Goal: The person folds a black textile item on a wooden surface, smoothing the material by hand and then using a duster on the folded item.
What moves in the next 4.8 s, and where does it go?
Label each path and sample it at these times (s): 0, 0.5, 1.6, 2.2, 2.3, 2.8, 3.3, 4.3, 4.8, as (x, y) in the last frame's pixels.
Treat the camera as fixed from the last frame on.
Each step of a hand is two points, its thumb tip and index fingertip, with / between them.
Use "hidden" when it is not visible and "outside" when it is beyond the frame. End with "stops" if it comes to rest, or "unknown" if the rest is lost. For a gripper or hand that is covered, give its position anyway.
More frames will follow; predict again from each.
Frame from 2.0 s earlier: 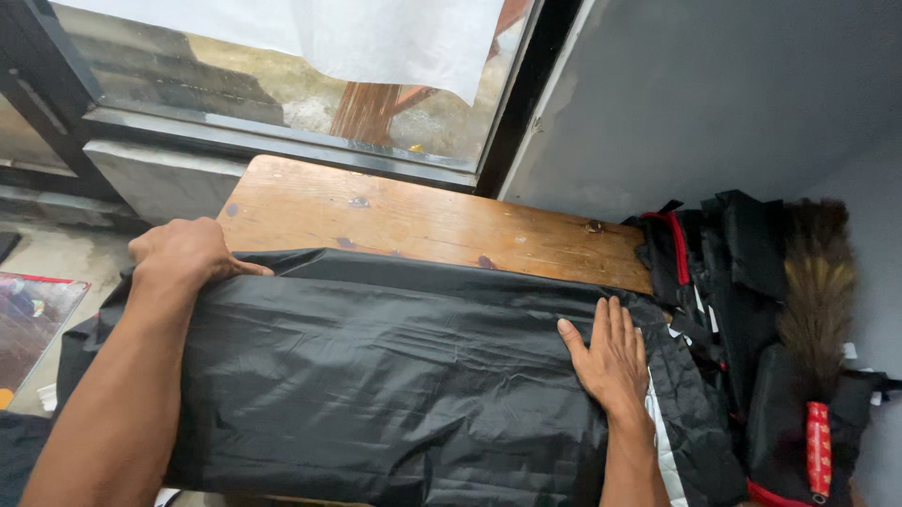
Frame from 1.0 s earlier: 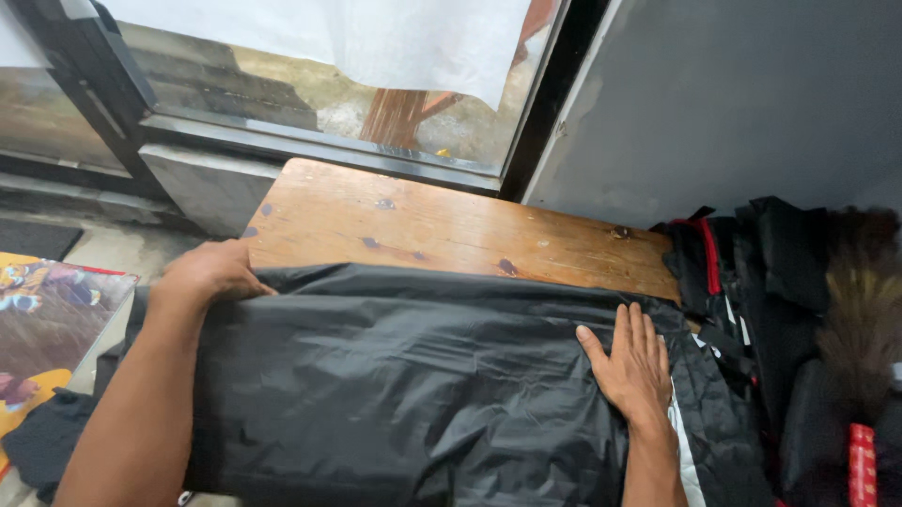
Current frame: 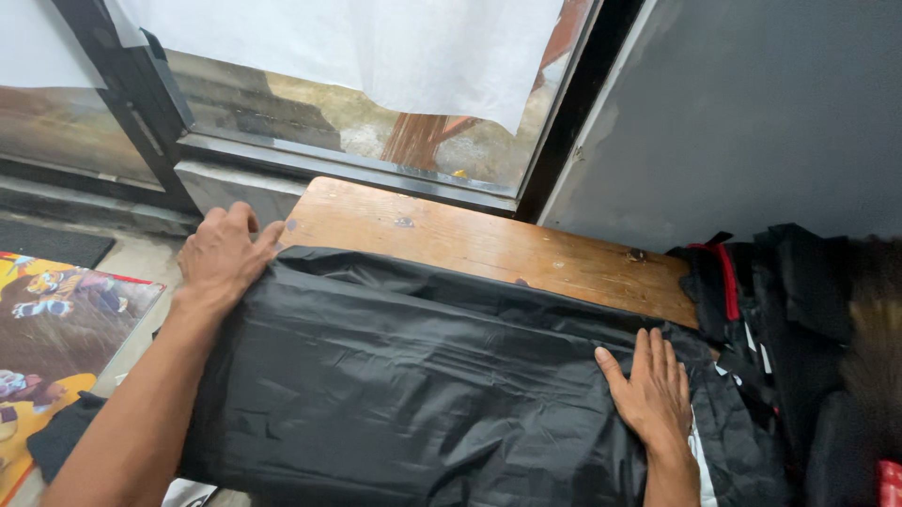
left hand: (285, 228)/(261, 241) (290, 256)/(279, 258) (407, 322)/(401, 276) (406, 318)/(402, 274) (405, 317)/(403, 272) (321, 276)/(323, 247) (330, 281)/(341, 260) (383, 305)/(380, 269) (386, 302)/(382, 268)
right hand: (602, 352)/(645, 333) (600, 356)/(642, 332) (562, 339)/(608, 292) (533, 334)/(573, 306) (605, 342)/(644, 318) (611, 346)/(648, 321) (612, 346)/(651, 323) (284, 430)/(347, 359) (541, 456)/(594, 413)

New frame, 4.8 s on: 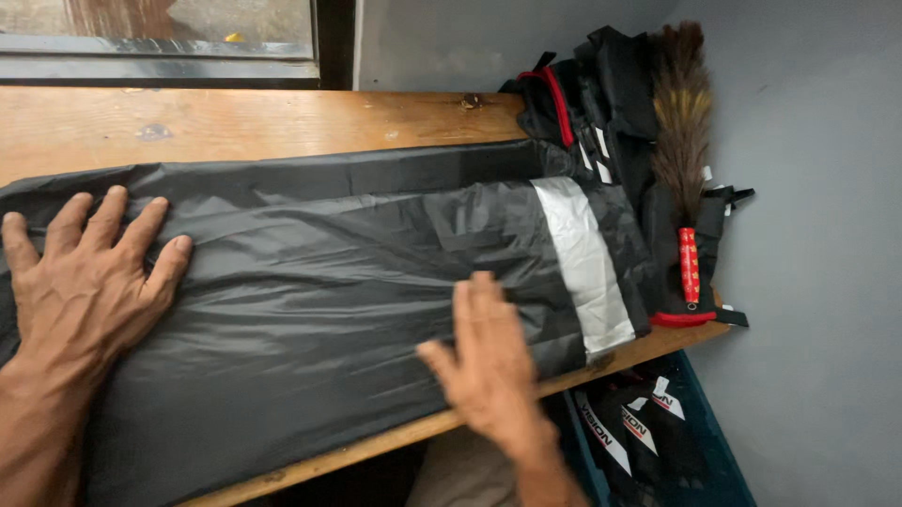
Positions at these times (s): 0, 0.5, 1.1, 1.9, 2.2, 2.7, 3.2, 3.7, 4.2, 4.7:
left hand: (185, 247)/(157, 202) (180, 244)/(163, 204) (176, 251)/(152, 199) outside outside outside outside outside outside outside
right hand: (433, 344)/(471, 282) (456, 311)/(500, 253) (394, 246)/(430, 196) (472, 236)/(505, 196) stops

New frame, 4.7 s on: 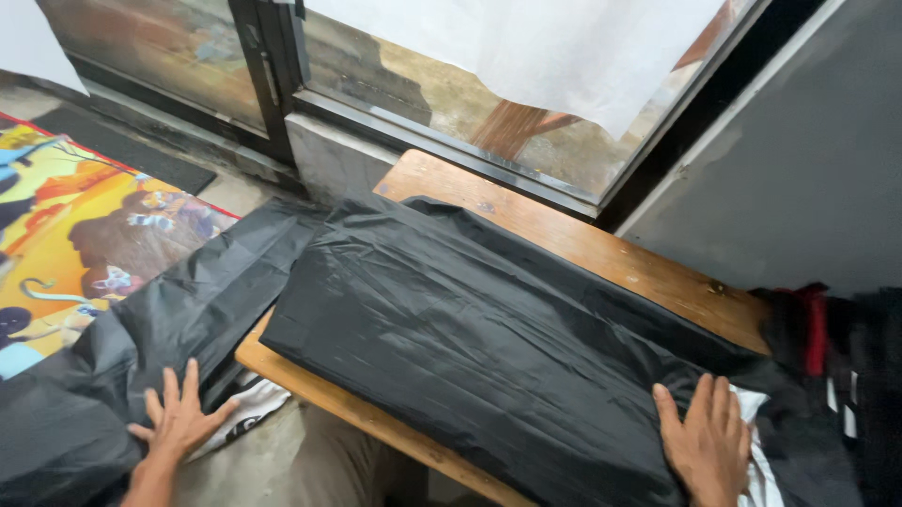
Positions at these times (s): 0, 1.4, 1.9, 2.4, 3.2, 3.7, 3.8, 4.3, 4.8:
left hand: (237, 404)/(195, 363) (194, 448)/(157, 418) (417, 284)/(430, 236) (431, 213)/(413, 214) (386, 214)/(337, 224) (358, 205)/(342, 203) (357, 190)/(341, 187) (365, 223)/(353, 240) (366, 202)/(350, 233)
right hand: (659, 392)/(710, 379) (659, 390)/(711, 377) (661, 400)/(712, 385) (657, 393)/(705, 377) (660, 392)/(707, 378) (693, 391)/(729, 373) (698, 392)/(739, 373) (681, 412)/(721, 396) (739, 368)/(780, 357)

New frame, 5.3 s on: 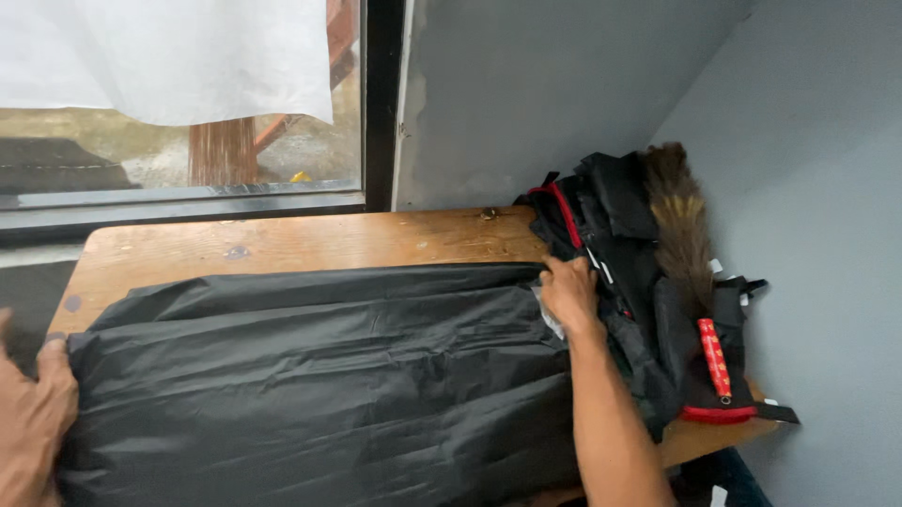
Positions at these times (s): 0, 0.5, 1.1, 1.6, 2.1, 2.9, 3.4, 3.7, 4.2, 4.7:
black garment with silver reflective stripe: (352, 394) (358, 390) (358, 401) (353, 398) (347, 383) (347, 388) (323, 398) stops
left hand: (51, 336)/(15, 322) (68, 357)/(74, 344) (96, 328)/(79, 342) (107, 300)/(57, 331) (89, 300)/(67, 319) (87, 291)/(52, 307) (216, 339)/(221, 302) (225, 334)/(211, 293) (239, 352)/(228, 296) (227, 336)/(218, 296)
right hand: (546, 275)/(542, 257) (562, 265)/(562, 261) (498, 272)/(506, 251) (467, 297)/(476, 274) (464, 298)/(475, 272) (469, 291)/(479, 271) (476, 288)/(487, 267) (479, 287)/(487, 265) (158, 386)/(216, 308) (471, 299)/(499, 266)

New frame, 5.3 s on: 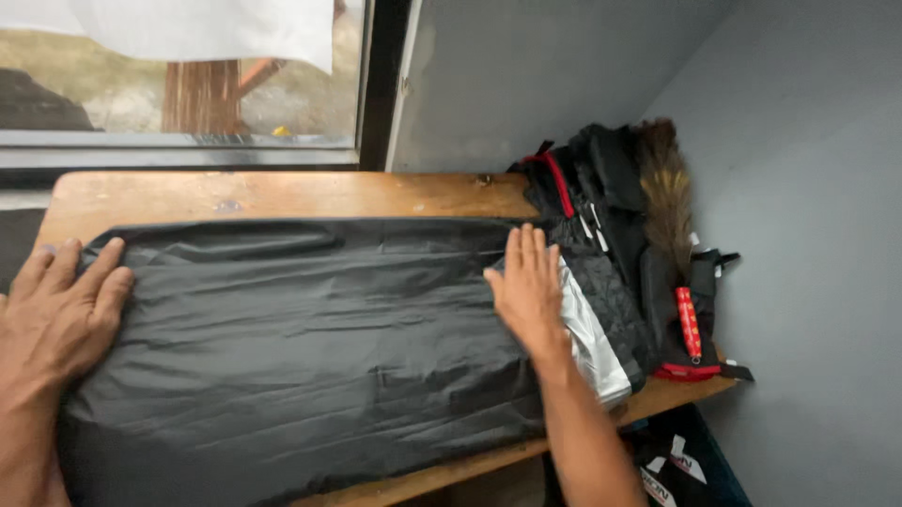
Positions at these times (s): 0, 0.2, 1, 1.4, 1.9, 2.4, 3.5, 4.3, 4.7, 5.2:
right hand: (476, 267)/(511, 229) (229, 445)/(263, 342) (539, 382)/(576, 343) (167, 434)/(228, 315) (423, 298)/(466, 262) (437, 293)/(485, 254) (462, 239)/(497, 220) (246, 288)/(283, 233) (439, 241)/(472, 216) (515, 259)/(537, 216)

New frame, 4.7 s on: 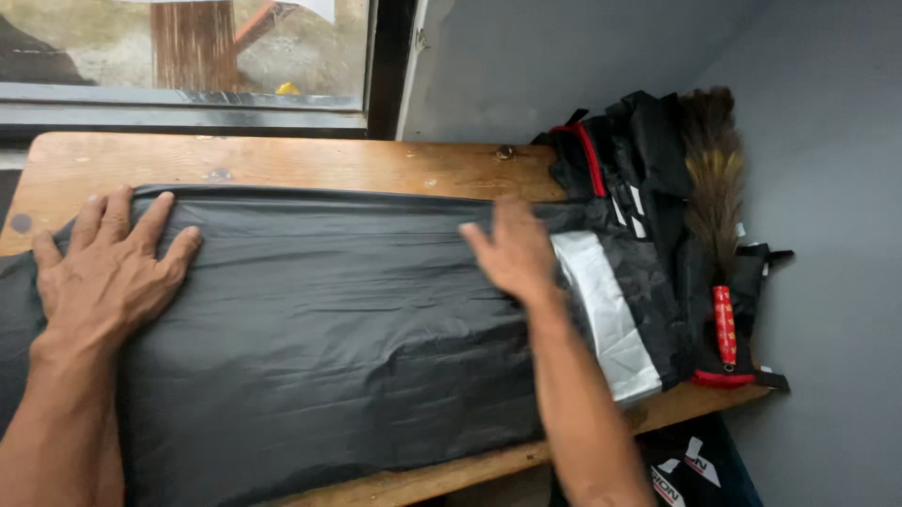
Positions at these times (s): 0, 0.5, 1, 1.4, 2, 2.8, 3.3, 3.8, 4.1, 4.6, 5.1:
feather duster with red handle: (716, 223) (716, 223) (719, 209) (777, 204) (573, 323) (570, 313) (412, 337) outside (179, 365) (261, 343) (543, 305)
right hand: (462, 223)/(498, 195) (547, 249)/(575, 200) (722, 307)/(740, 266) (718, 321)/(743, 288) (590, 432)/(570, 381) (582, 425)/(575, 374) (423, 451)/(430, 384) outside/(220, 459) outside/(286, 444) (363, 466)/(336, 404) (559, 421)/(556, 365)

